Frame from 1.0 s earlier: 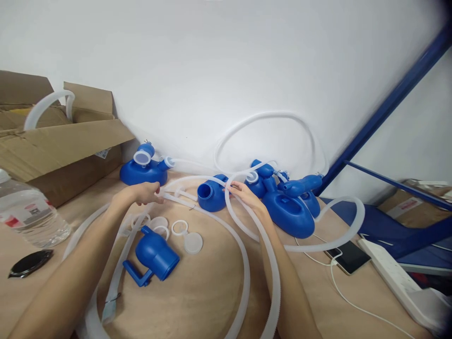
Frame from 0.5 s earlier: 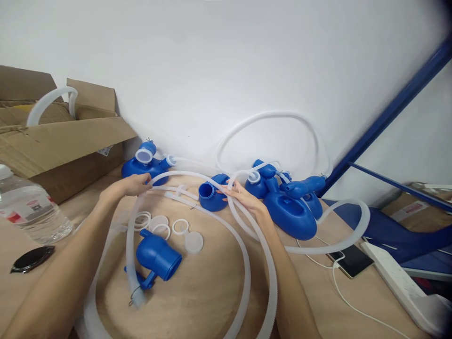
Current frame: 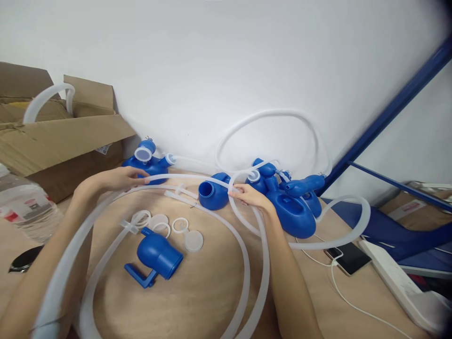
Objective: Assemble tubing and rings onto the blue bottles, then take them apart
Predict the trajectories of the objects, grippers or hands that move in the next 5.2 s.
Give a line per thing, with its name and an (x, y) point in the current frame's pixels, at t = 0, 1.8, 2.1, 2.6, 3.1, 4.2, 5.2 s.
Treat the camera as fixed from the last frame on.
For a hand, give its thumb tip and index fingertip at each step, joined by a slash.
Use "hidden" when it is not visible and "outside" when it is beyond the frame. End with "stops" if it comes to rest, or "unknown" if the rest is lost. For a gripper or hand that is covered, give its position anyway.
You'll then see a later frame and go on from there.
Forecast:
long translucent tube: (247, 200) (299, 219) (290, 220) (264, 210) (259, 222) (258, 224) (277, 242)
right hand: (225, 194)/(231, 196) (285, 201)/(280, 204) (277, 211)/(278, 212) (247, 191)/(250, 180) (232, 190)/(237, 175) (231, 180)/(232, 190) (266, 185)/(269, 187)

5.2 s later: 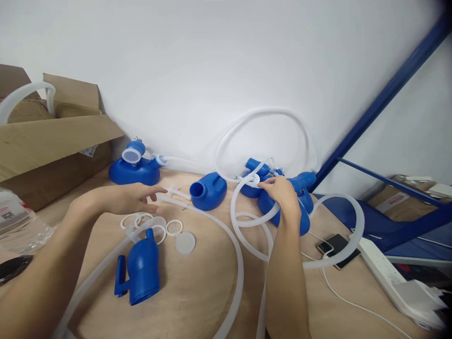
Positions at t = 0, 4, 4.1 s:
long translucent tube: (269, 240) (249, 251) (249, 251)
right hand: (258, 183)/(260, 185) (199, 184)/(204, 169) (205, 186)/(211, 173)

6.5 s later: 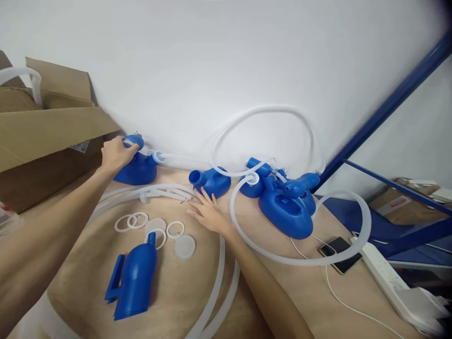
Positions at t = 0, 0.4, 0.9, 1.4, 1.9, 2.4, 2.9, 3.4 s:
large blue oval tank: (136, 169) (140, 152) (152, 176) (151, 178) (147, 176) (150, 179) (151, 181) (152, 183)
blue bottle with handle and nozzle: (134, 142) (129, 114) (157, 145) (151, 147) (143, 143) (145, 145) (143, 147) (140, 148)
translucent tube with end cap: (267, 107) (267, 107) (262, 108) (256, 109) stops
translucent cap with strap: (128, 145) (116, 124) (147, 150) (143, 151) (132, 146) (134, 146) (130, 145) (125, 143)
left hand: (138, 142)/(126, 137) (131, 124)/(116, 108) (160, 152)/(155, 140) (155, 154)/(151, 143) (149, 146)/(142, 136) (151, 146)/(143, 137) (148, 145)/(143, 137) (146, 142)/(143, 139)
right hand: (186, 213)/(185, 202) (186, 197)/(189, 172) (175, 163)/(176, 160) (171, 163)/(170, 158) (179, 173)/(179, 156) (191, 168)/(180, 154) (193, 167)/(178, 152) (195, 164)/(175, 150)

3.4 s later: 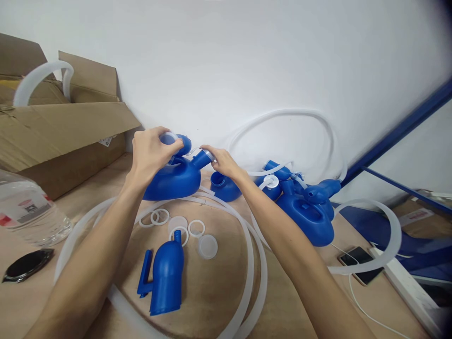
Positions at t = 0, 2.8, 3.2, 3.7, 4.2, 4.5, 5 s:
large blue oval tank: (175, 180) hidden hidden hidden (173, 214) (224, 213) (238, 222)
blue bottle with handle and nozzle: (181, 145) hidden hidden hidden hidden (215, 154) (186, 146)
translucent tube with end cap: (286, 111) hidden hidden (305, 253) (260, 295) stops
translucent cap with strap: (169, 139) hidden hidden hidden hidden (194, 163) (164, 150)

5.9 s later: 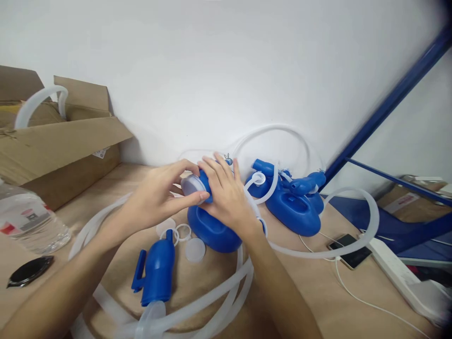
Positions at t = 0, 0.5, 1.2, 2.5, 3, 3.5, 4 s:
blue bottle with handle and nozzle: (206, 184) (201, 189) (209, 196) (206, 176) (204, 177) (205, 179) (263, 169)
translucent cap with strap: (193, 187) (178, 189) (188, 198) (170, 233) (194, 261) stops
left hand: (207, 194)/(200, 179) (189, 211)/(190, 179) (201, 207)/(180, 186) (183, 201)/(176, 200) (192, 187)/(185, 185) (193, 190)/(184, 193) (170, 211)/(174, 213)
right hand: (191, 199)/(190, 165) (188, 209)/(191, 173) (199, 208)/(203, 180) (197, 187)/(203, 159) (196, 188)/(200, 160) (201, 189)/(197, 165) (242, 181)/(260, 146)

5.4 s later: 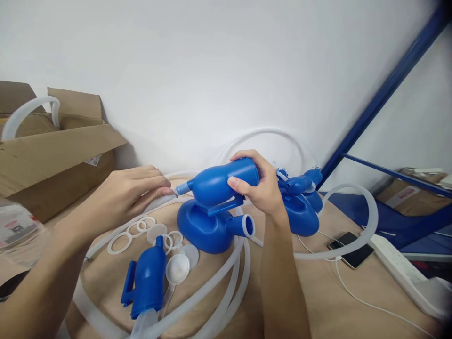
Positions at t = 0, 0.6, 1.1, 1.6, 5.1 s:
blue bottle with handle and nozzle: (222, 183) (211, 181) (214, 185) (216, 187) (220, 187)
left hand: (169, 187)/(168, 193) (181, 185)/(185, 171) (201, 198)/(184, 200) (201, 203)/(192, 199) unknown
right hand: (225, 175)/(229, 162) (207, 193)/(211, 164) (210, 195)/(219, 168) (214, 201)/(221, 175) (224, 170)/(225, 175)

